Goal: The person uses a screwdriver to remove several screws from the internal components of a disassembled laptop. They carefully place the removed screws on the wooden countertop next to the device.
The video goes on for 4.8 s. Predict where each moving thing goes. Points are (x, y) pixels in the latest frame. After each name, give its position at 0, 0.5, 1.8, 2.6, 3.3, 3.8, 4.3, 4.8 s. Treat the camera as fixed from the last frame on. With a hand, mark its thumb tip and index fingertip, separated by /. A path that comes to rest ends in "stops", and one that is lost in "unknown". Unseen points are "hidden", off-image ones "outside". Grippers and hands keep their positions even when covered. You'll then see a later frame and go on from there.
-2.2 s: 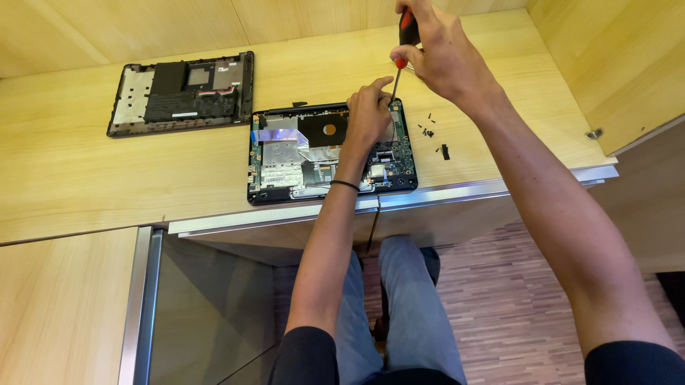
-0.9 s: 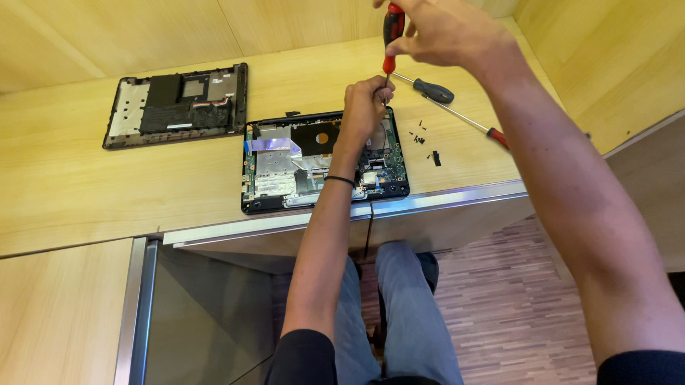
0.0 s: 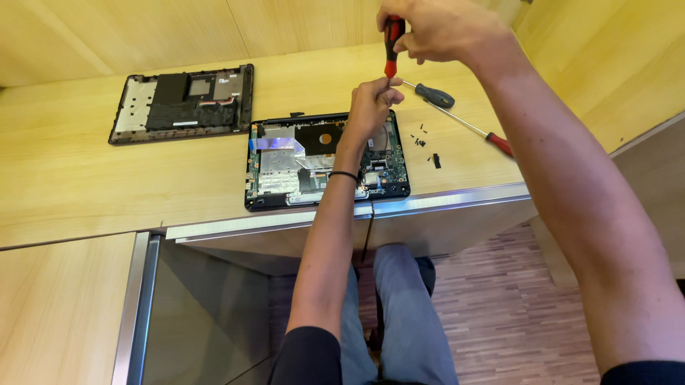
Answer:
red and black screwdriver: (391, 65) (392, 66) (393, 60) (387, 61) (410, 75) (468, 87) (448, 125) (450, 125)
left hand: (391, 87)/(401, 79) (393, 87)/(387, 94) (389, 90)/(387, 94) (377, 102)/(388, 89) (351, 177)/(359, 166) (368, 196)/(365, 176) (357, 190)/(356, 167) (357, 190)/(358, 183)
right hand: (401, 46)/(388, 29) (395, 51)/(393, 35) (388, 44)/(408, 41) (383, 52)/(387, 29) (415, 63)/(426, 46) (502, 74)/(504, 84) (477, 105)/(478, 108) (478, 105)/(479, 110)

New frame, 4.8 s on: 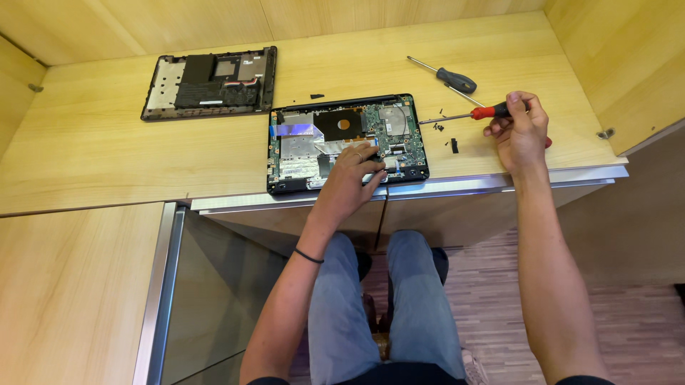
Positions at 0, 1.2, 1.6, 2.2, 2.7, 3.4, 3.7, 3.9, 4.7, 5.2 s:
red and black screwdriver: (482, 112) (490, 113) (496, 123) (498, 129) (479, 90) (465, 100) stops
flat ribbon cable with blue tip: (294, 129) (294, 129) (294, 129) (294, 129) (294, 129) (294, 129) (294, 129) (294, 129) (279, 130) (267, 126)
left hand: (384, 174)/(385, 167) (416, 183)/(417, 155) (418, 182)/(417, 154) (418, 156)/(417, 143) (374, 147)/(381, 133) (281, 140)/(288, 122) (295, 130)/(293, 123) (299, 123)/(304, 122) (277, 115)/(280, 106) (270, 128)/(271, 118)
right hand: (512, 92)/(513, 97) (524, 90)/(520, 96) (523, 89)/(518, 94) (523, 92)/(519, 95) (498, 106)/(512, 96) (475, 120)/(485, 106) (475, 120)/(482, 107) (474, 117)/(479, 105) (316, 149)/(318, 141) (281, 125)/(277, 119)

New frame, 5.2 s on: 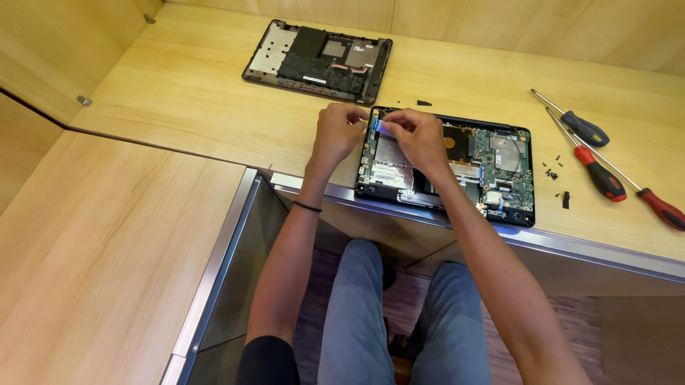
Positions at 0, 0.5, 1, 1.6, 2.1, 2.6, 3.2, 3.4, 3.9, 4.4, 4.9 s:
left hand: (366, 125)/(371, 115) (376, 135)/(370, 136) (368, 138)/(369, 139) (367, 133)/(371, 132) (374, 139)/(372, 132) (366, 140)/(365, 135) (368, 151)/(370, 146) (367, 150)/(370, 144) (371, 152)/(369, 148) (371, 150)/(368, 145) (372, 151)/(364, 138)
right hand: (383, 127)/(381, 119) (390, 121)/(387, 115) (395, 120)/(389, 113) (393, 120)/(388, 110) (393, 117)/(391, 110) (385, 131)/(379, 118) (380, 140)/(377, 123) (380, 138)/(377, 122) (377, 140)/(377, 129) (377, 143)/(374, 131) (376, 138)/(372, 130)

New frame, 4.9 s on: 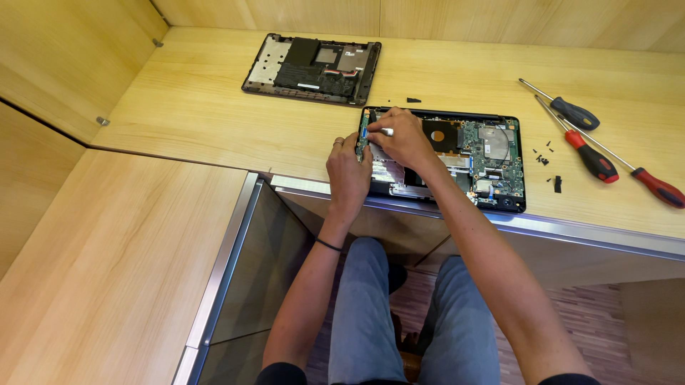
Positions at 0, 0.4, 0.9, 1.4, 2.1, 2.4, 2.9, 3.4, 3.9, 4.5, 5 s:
red and black screwdriver: (575, 140) (575, 140) (575, 140) (575, 140) (575, 140) (575, 140) (579, 139) (578, 139) (575, 142) (580, 140) (600, 157)
narrow green circuit board: (362, 139) (362, 141) (363, 141) (366, 133) (364, 142) (364, 146) (362, 153) stops
tiny black screw: hidden hidden hidden hidden hidden hidden hidden hidden hidden (560, 150) (468, 168)
left hand: (366, 149)/(358, 136) (367, 149)/(358, 134) (368, 150)/(365, 135) (367, 150)/(364, 139) (362, 151)/(362, 143) (364, 147)/(363, 143) (490, 155)/(506, 147) (528, 159)/(532, 158) (536, 157)/(536, 157) (556, 154)/(552, 149) (471, 176)/(463, 160)
right hand: (370, 136)/(366, 129) (368, 139)/(365, 135) (373, 145)/(367, 140) (376, 145)/(370, 125) (522, 118)/(524, 106) (602, 158)/(614, 144) (582, 169)/(601, 149) (582, 171)/(600, 152) (583, 168)/(601, 152) (590, 165)/(604, 155) (608, 191)/(628, 171)

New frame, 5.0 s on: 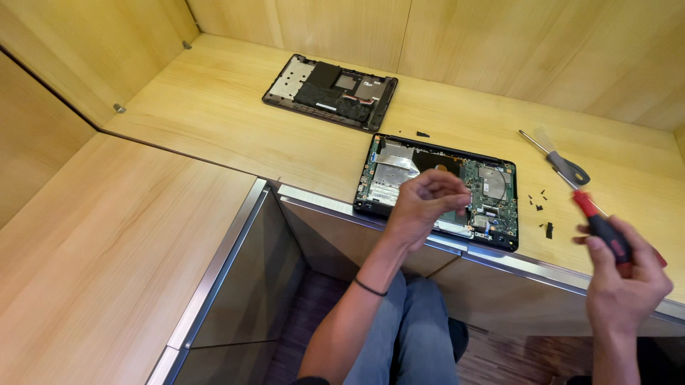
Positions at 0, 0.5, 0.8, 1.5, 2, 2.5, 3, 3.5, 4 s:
red and black screwdriver: (584, 202) (489, 225) (489, 226) (482, 235) (479, 228) (387, 166) (367, 159) stops
tiny black screw: (469, 195) (410, 198) (403, 207) (398, 220) (387, 214) hidden hidden hidden hidden
left hand: (471, 202)/(465, 187) (403, 198)/(397, 182) (396, 208)/(390, 186) (387, 220)/(384, 202) (377, 214)/(385, 208) (365, 199)/(361, 174) (358, 202)/(353, 179) (357, 204)/(356, 184) (357, 206)/(361, 187)
right hand: (590, 234)/(609, 218) (538, 242)/(542, 235) (540, 241)/(542, 233) (527, 250)/(528, 237) (523, 247)/(530, 231) (382, 155)/(387, 139) (357, 149)/(357, 134) (363, 149)/(362, 132) (363, 150)/(360, 134)

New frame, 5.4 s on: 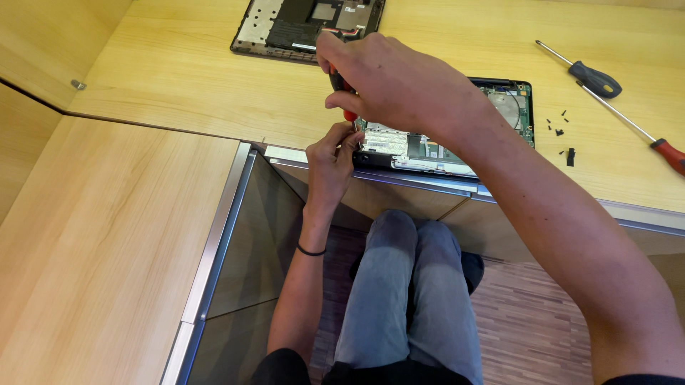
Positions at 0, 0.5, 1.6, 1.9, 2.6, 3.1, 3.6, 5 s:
red and black screwdriver: (350, 110) (356, 109) (359, 105) (359, 104) (369, 102) (432, 104) (660, 117) (664, 122)
left hand: (359, 134)/(358, 134) (370, 135)/(363, 131) (355, 150)/(351, 136) (365, 150)/(359, 124) (361, 135)/(365, 122) (386, 133)/(388, 107) (543, 142)/(548, 131) (556, 127)/(557, 126)
right hand: (332, 102)/(338, 72) (323, 91)/(364, 64) (325, 88)/(361, 56) (363, 80)/(363, 67) (366, 86)/(391, 67) (447, 100)/(462, 72) outside outside

